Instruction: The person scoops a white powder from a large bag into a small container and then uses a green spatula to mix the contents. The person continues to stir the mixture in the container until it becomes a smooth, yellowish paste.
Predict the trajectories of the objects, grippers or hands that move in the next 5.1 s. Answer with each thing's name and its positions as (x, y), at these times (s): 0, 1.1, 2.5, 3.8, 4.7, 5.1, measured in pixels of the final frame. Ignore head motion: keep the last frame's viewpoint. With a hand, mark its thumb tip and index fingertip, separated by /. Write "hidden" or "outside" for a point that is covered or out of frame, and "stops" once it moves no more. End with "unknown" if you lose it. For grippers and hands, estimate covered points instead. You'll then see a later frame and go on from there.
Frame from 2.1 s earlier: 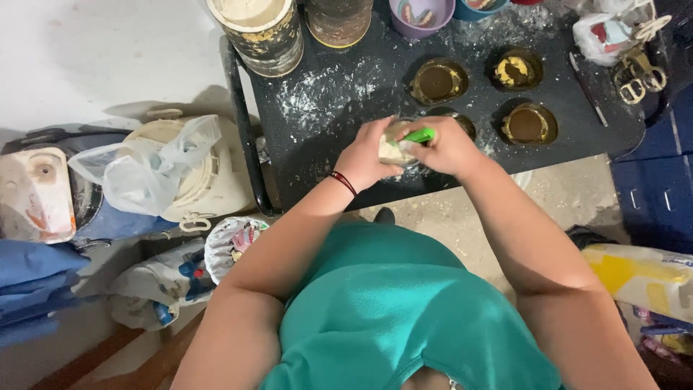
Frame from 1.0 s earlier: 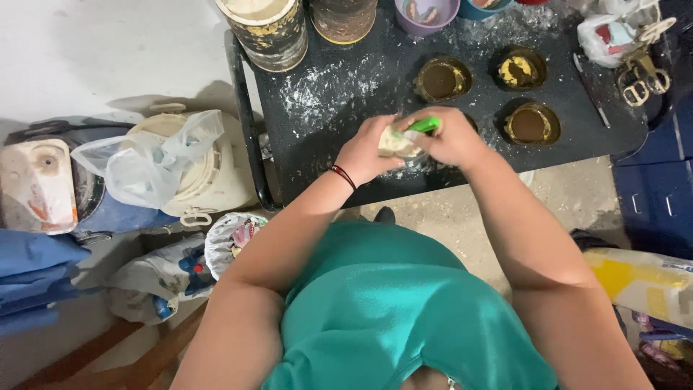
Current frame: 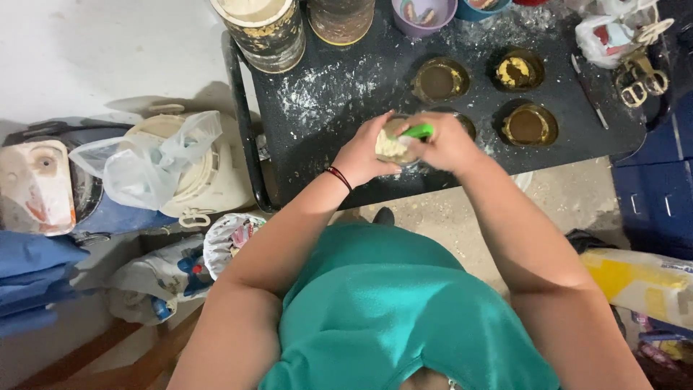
small gray mixing bowl: (398, 141) (398, 141) (421, 149) (396, 127) (416, 128) (420, 129)
green spatula: (416, 131) (424, 125) (416, 125) (404, 124) (438, 132) (433, 123)
left hand: (400, 169)/(391, 112) (400, 169)/(393, 117) (390, 128)/(407, 113) (364, 112)/(381, 89) (386, 118)/(401, 96) (387, 117)/(405, 97)
right hand: (406, 140)/(399, 133) (413, 137)/(404, 131) (428, 110)/(437, 112) (428, 115)/(440, 128) (469, 127)/(475, 137) (467, 115)/(467, 127)

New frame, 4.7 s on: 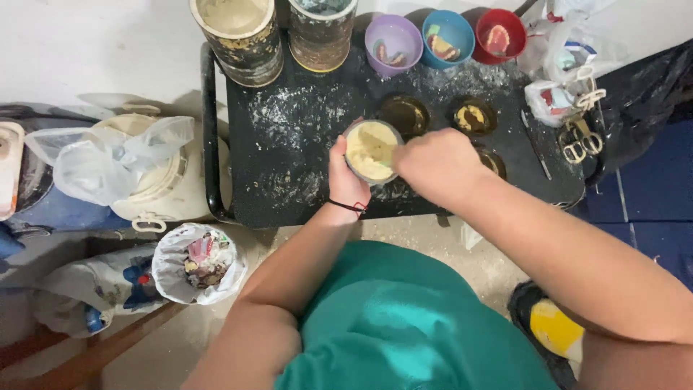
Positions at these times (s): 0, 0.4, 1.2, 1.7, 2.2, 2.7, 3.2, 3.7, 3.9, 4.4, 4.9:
small gray mixing bowl: (372, 152) (376, 153) (378, 156) (387, 154) (390, 149) (393, 152) (390, 156) (394, 156) (399, 159) (397, 159) (393, 156)
green spatula: (388, 155) (384, 146) (391, 163) (410, 147) (400, 133) (401, 157) (402, 165) (420, 149) (413, 139) (407, 155) (403, 169)
left hand: (344, 138)/(362, 121) (346, 137)/(366, 123) (352, 138)/(369, 124) (357, 137)/(375, 124) (363, 131)/(381, 119) (368, 131)/(389, 121) (367, 133)/(387, 124) (369, 132)/(388, 125) (374, 133)/(394, 127) (373, 136)/(390, 127) (369, 135)/(386, 129)
right hand: (417, 154)/(420, 163) (415, 142)/(414, 153) (421, 167)/(423, 170) (431, 146)/(435, 157) (429, 137)/(432, 148) (430, 151)/(435, 160) (434, 162)/(438, 173) (439, 154)/(445, 162) (438, 150)/(445, 152) (434, 150)/(442, 158) (435, 164)/(436, 172)

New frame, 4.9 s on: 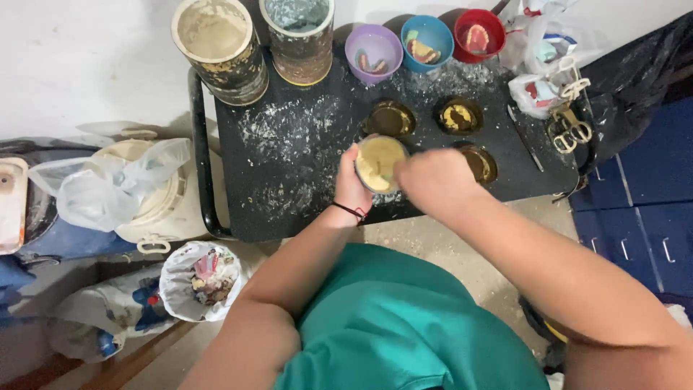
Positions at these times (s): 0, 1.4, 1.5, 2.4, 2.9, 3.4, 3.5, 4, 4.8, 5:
small gray mixing bowl: (381, 164) (375, 167) (380, 168) (390, 177) (384, 161) (378, 163) (384, 166) (381, 167) (392, 171) (383, 166)
green spatula: (390, 177) (451, 173) (436, 174) (398, 147) (413, 154) (391, 179) (395, 151) (389, 172) (425, 172) (450, 177)
left hand: (356, 145)/(373, 137) (349, 144)/(368, 141) (354, 144)/(372, 142) (379, 156)/(387, 149) (361, 147)/(365, 138) (353, 148)/(366, 133) (356, 151)/(370, 136) (356, 153)/(369, 140) (364, 148)/(380, 143) (355, 146)/(371, 144)
right hand: (420, 169)/(422, 177) (476, 182)/(463, 169) (458, 184)/(448, 172) (417, 137)/(418, 138) (437, 163)/(439, 169) (416, 171)/(423, 180) (420, 152)/(428, 164) (415, 170)/(418, 181) (446, 181)/(432, 174) (474, 186)/(461, 177)

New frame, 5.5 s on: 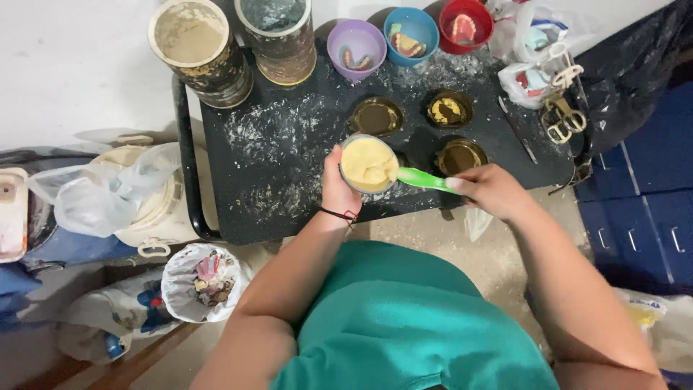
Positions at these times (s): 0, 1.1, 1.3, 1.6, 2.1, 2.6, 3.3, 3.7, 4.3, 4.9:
small gray mixing bowl: (368, 164) (363, 161) (358, 158) (367, 155) (343, 158) (365, 157) (336, 153) (342, 149) (369, 155) (368, 148)
green spatula: (427, 181) (386, 161) (381, 182) (397, 168) (408, 170) (387, 164) (416, 161) (414, 169) (383, 160) (378, 182)
left hand: (341, 143)/(354, 137) (343, 144)/(346, 130) (330, 142)/(338, 127) (330, 141)/(349, 129) (306, 141)/(329, 136) (348, 142)/(350, 128) (303, 148)/(322, 139) (309, 141)/(324, 132) (351, 143)/(356, 127) (334, 138)/(344, 119)
right hand: (450, 183)/(449, 187) (401, 166)/(406, 166) (394, 185)/(397, 180) (405, 174)/(405, 178) (423, 179)/(420, 166) (403, 174)/(394, 164) (425, 166)/(423, 161) (424, 176)/(421, 165) (404, 163)/(397, 158) (390, 188)/(382, 184)

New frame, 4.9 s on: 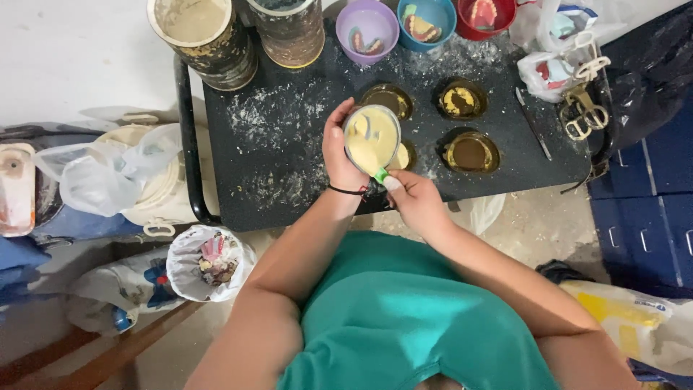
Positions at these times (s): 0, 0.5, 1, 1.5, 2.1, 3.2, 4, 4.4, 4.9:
small gray mixing bowl: (371, 139) (322, 135) (328, 145) (340, 146) (368, 144) (380, 156) (386, 141) (391, 135) (379, 130)
green spatula: (380, 174) (408, 161) (411, 161) (417, 155) (403, 152) (403, 142) (405, 128) (388, 148) (383, 132)
left hand: (336, 127)/(348, 107) (280, 127)/(296, 110) (283, 138)/(306, 118) (296, 131)/(322, 116) (341, 120)/(363, 118) (383, 148)/(383, 115) (368, 132)/(388, 99) (372, 118)/(386, 97) (365, 119)/(368, 96)
right hand: (392, 181)/(385, 176) (424, 163)/(418, 155) (428, 166)/(414, 159) (438, 161)/(425, 152) (431, 164)/(416, 150) (439, 143)/(424, 133) (440, 157)/(429, 138) (419, 176)/(409, 166) (412, 165)/(405, 158)

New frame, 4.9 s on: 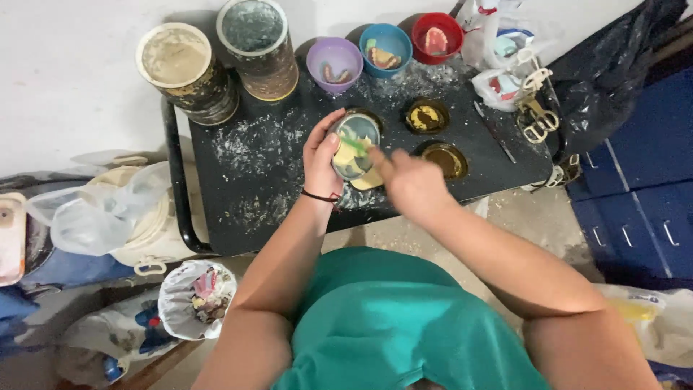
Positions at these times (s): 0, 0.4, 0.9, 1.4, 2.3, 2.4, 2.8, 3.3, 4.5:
small gray mixing bowl: (355, 145) (355, 147) (346, 150) (338, 146) (341, 153) (345, 154) (307, 153) (315, 164) (332, 170)
green spatula: (358, 146) (368, 137) (360, 163) (382, 161) (355, 178) (357, 188) (392, 165) (393, 169) (368, 174)
left hand: (341, 136)/(343, 116) (343, 137)/(343, 117) (334, 142)/(335, 121) (312, 129)/(325, 119) (330, 147)/(333, 127) (326, 147)/(334, 127) (274, 145)/(286, 133) (277, 155)/(293, 144) (302, 152)/(323, 147)
right hand: (387, 174)/(381, 168) (395, 161)/(381, 148) (375, 186)/(373, 170) (392, 173)/(382, 159) (373, 197)/(367, 183) (373, 201)/(363, 192) (406, 177)/(397, 164) (407, 170)/(397, 162) (401, 181)/(382, 170)

